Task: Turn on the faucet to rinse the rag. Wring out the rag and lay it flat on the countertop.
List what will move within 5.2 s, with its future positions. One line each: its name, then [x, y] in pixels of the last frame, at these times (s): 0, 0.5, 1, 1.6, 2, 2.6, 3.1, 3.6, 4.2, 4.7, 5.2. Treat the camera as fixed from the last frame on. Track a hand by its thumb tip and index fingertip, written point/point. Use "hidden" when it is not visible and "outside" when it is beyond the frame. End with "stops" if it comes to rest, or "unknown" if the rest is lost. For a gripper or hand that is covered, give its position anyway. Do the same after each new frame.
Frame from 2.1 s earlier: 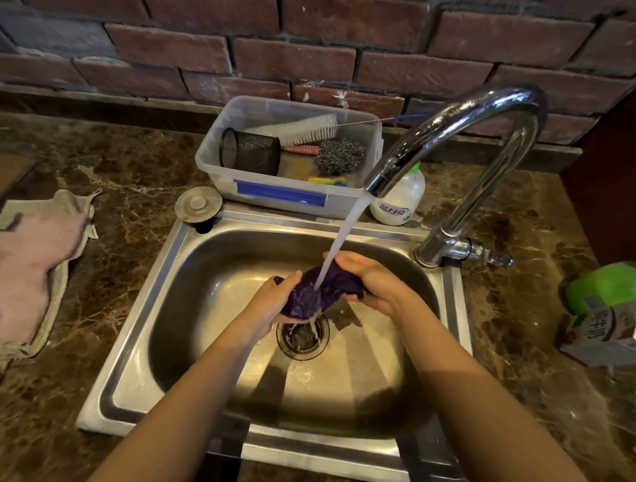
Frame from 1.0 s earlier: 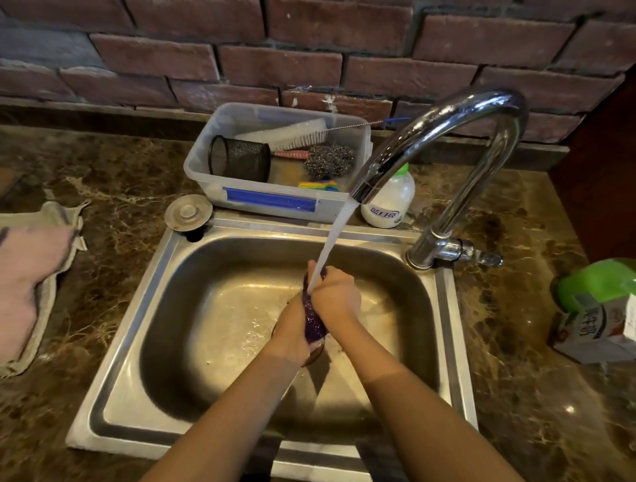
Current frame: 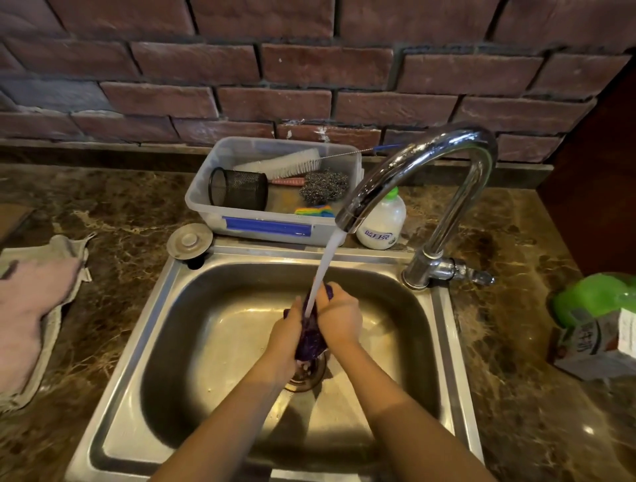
purple rag: [310, 333] [316, 337] [309, 332] [297, 333] [312, 351] [305, 319] [314, 328] [320, 337] [311, 341] [330, 346] [330, 360]
left hand: [303, 297]/[321, 305] [292, 316]/[300, 317] [298, 321]/[299, 306] [291, 290]/[313, 295] [308, 298]/[326, 302] [296, 301]/[312, 303] [311, 291]/[326, 302] [328, 303]/[329, 307] [323, 312]/[319, 312] [333, 312]/[338, 317] [325, 320]/[332, 337]
right hand: [315, 280]/[315, 301] [320, 288]/[311, 309] [315, 294]/[310, 292] [302, 282]/[305, 297] [324, 277]/[324, 293] [323, 300]/[310, 312] [320, 293]/[321, 301] [338, 293]/[335, 306] [481, 279]/[475, 280] [340, 354]/[350, 310] [340, 334]/[328, 358]

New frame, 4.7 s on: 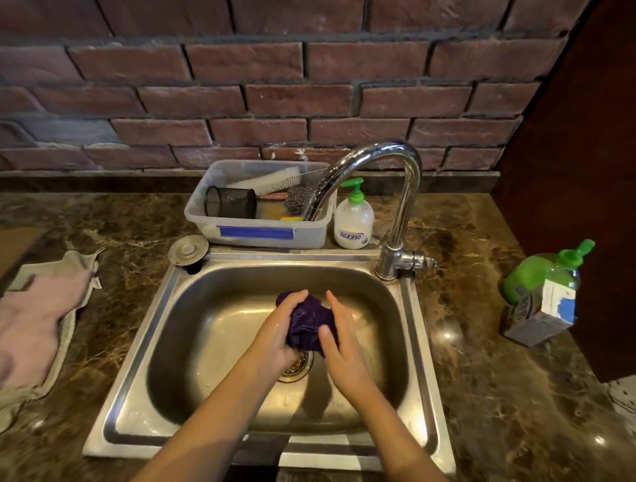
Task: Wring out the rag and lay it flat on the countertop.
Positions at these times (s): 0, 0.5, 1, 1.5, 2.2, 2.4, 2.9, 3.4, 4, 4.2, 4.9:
purple rag: [308, 322] [310, 338] [313, 346] [322, 339] [284, 343] [293, 349] [297, 337] [307, 350] [303, 342] [301, 339] [298, 335]
left hand: [310, 294]/[315, 300] [305, 305]/[311, 319] [294, 312]/[300, 325] [318, 353]/[313, 322] [285, 307]/[317, 320] [303, 326]/[312, 331] [284, 313]/[308, 321] [280, 318]/[305, 341] [282, 319]/[299, 326] [274, 316]/[294, 324] [275, 313]/[292, 330]
right hand: [315, 325]/[324, 292] [318, 315]/[309, 338] [323, 322]/[316, 328] [328, 321]/[313, 300] [293, 357]/[285, 315] [310, 332]/[299, 307] [279, 330]/[283, 297] [301, 317]/[303, 331] [309, 314]/[304, 332] [302, 303]/[310, 309] [294, 308]/[295, 335]

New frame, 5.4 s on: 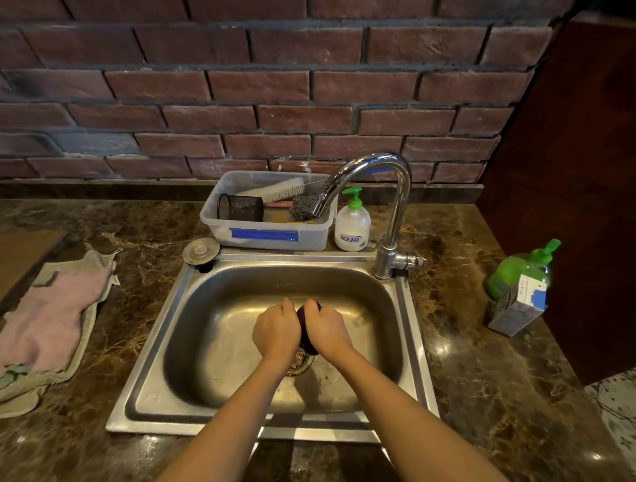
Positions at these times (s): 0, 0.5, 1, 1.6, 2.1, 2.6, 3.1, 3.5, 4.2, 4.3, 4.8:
purple rag: [305, 328] [305, 331] [314, 318] [308, 311] [307, 316] [308, 315] [319, 317] [315, 332] [301, 370] [307, 381] [361, 400]
left hand: [279, 300]/[295, 320] [283, 293]/[293, 318] [307, 290]/[314, 301] [286, 285]/[309, 306] [283, 282]/[298, 309] [291, 276]/[298, 308] [295, 276]/[305, 306] [300, 306]/[317, 326] [291, 327]/[298, 319] [296, 336]/[303, 338] [359, 339]/[357, 356]
right hand: [309, 299]/[300, 319] [311, 305]/[300, 322] [321, 279]/[299, 309] [311, 280]/[303, 294] [315, 284]/[308, 307] [317, 293]/[313, 312] [314, 294]/[311, 314] [335, 289]/[328, 328] [307, 386]/[310, 349] [314, 391]/[314, 361] [423, 419]/[431, 389]

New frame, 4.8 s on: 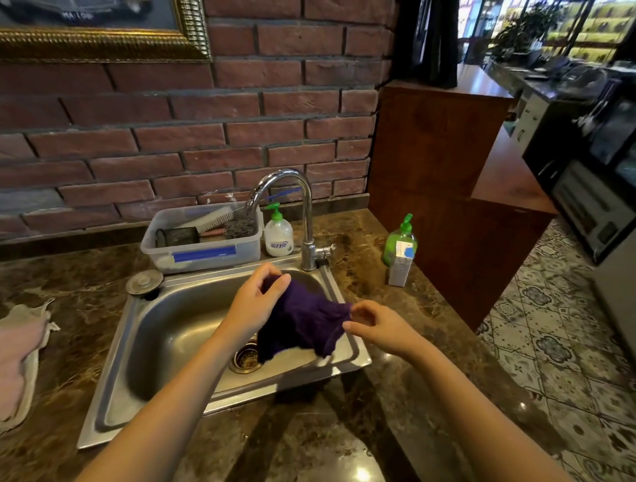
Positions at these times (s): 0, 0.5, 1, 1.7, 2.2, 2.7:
purple rag: [300, 318] [367, 331] [426, 324] [415, 298] [412, 292] [409, 323]
left hand: [289, 272]/[289, 282] [351, 281]/[352, 283] [398, 289]/[403, 288] [417, 265]/[413, 237] [376, 267]/[369, 245] [368, 298]/[362, 285]
right hand: [341, 321]/[345, 308] [384, 327]/[380, 323] [436, 281]/[436, 294] [437, 287]/[434, 299] [436, 270]/[439, 282] [427, 292]/[438, 297]

